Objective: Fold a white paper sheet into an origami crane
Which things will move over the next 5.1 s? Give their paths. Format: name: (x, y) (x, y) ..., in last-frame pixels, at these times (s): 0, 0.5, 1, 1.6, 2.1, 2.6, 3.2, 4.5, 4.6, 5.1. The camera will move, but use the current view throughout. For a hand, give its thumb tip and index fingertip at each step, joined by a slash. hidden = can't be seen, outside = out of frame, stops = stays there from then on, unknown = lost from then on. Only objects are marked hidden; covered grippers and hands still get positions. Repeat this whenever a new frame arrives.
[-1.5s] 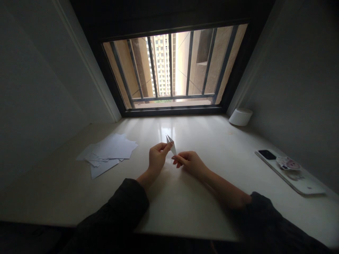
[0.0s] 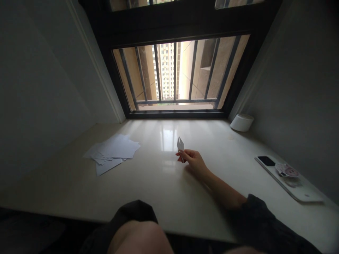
folded white paper crane: (181, 145) (180, 145) (179, 147) (177, 149) (180, 151) (181, 153) (180, 153) (183, 148) (182, 148) (180, 147)
right hand: (180, 150)/(177, 155) (181, 148)/(176, 154) (179, 150)/(176, 157) (178, 156)/(181, 148) (180, 154)/(180, 150) (181, 155)/(179, 155) (180, 155)/(179, 152) (185, 148)/(184, 146) (184, 148)/(184, 146) (180, 151)/(180, 150)

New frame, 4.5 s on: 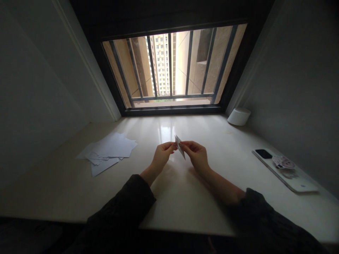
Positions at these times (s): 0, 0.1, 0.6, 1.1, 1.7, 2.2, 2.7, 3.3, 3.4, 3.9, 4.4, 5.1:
left hand: (178, 143)/(181, 145) (178, 143)/(180, 143) (174, 141)/(176, 140) (176, 143)/(176, 138) (176, 141)/(180, 142) (175, 141)/(181, 144) (178, 144)/(181, 146) (177, 144)/(180, 145) (177, 144)/(180, 145) (179, 145)/(183, 146) (178, 143)/(181, 146) (172, 140)/(176, 142)
right hand: (181, 145)/(181, 144) (181, 146)/(180, 144) (177, 149)/(177, 148) (177, 149)/(178, 153) (179, 151)/(176, 144) (178, 152)/(175, 146) (178, 152)/(177, 150) (179, 150)/(177, 150) (180, 148)/(179, 150) (182, 146)/(183, 146) (181, 148)/(181, 144) (179, 148)/(179, 145)

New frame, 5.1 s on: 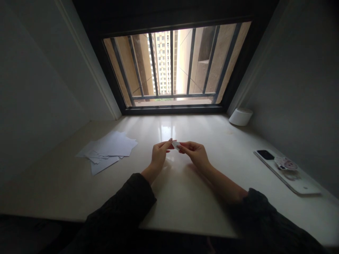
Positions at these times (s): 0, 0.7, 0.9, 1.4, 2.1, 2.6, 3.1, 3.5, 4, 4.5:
folded white paper crane: (176, 145) (178, 143) (179, 143) (179, 142) (180, 142) (182, 142) (184, 141) (183, 142) (180, 143) (179, 141)
left hand: (172, 139)/(176, 141) (176, 141)/(177, 141) (176, 140)/(178, 141) (176, 140)/(179, 140) (177, 139)/(181, 142) (185, 150)/(180, 139) (180, 146)/(180, 142) stops
right hand: (180, 147)/(179, 144) (179, 149)/(180, 138) (181, 148)/(181, 138) (182, 146)/(181, 141) (186, 143)/(183, 143) (185, 143)/(183, 143) (182, 145)/(179, 143) (181, 147)/(183, 139) (182, 146)/(183, 145) (182, 146)/(184, 145)

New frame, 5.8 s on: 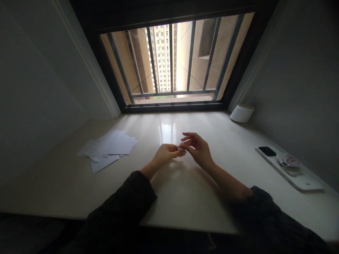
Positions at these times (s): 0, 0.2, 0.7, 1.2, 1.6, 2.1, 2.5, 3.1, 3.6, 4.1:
folded white paper crane: (181, 148) (182, 147) (181, 145) (179, 142) (180, 142) (179, 143) (180, 142) (178, 138) stops
left hand: (185, 152)/(185, 152) (184, 150)/(184, 152) (184, 150)/(184, 150) (182, 147)/(181, 146) (183, 147)/(182, 145) (182, 147)/(182, 147) (182, 146)/(182, 147) (182, 142)/(182, 144) (180, 141)/(181, 143) (179, 143)/(179, 146)
right hand: (181, 146)/(184, 135) (182, 144)/(182, 138) (184, 140)/(183, 142) (183, 142)/(181, 142) (183, 142)/(182, 142) (181, 144)/(181, 143) (183, 142)/(182, 141) stops

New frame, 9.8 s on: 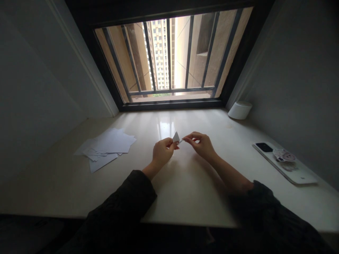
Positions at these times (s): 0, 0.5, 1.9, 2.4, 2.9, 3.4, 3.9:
left hand: (178, 142)/(177, 146) (178, 142)/(178, 146) (177, 140)/(178, 138) (177, 139)/(177, 141) stops
right hand: (184, 138)/(184, 140) (183, 139)/(184, 140) (179, 143)/(179, 146) (177, 149)/(177, 149) stops

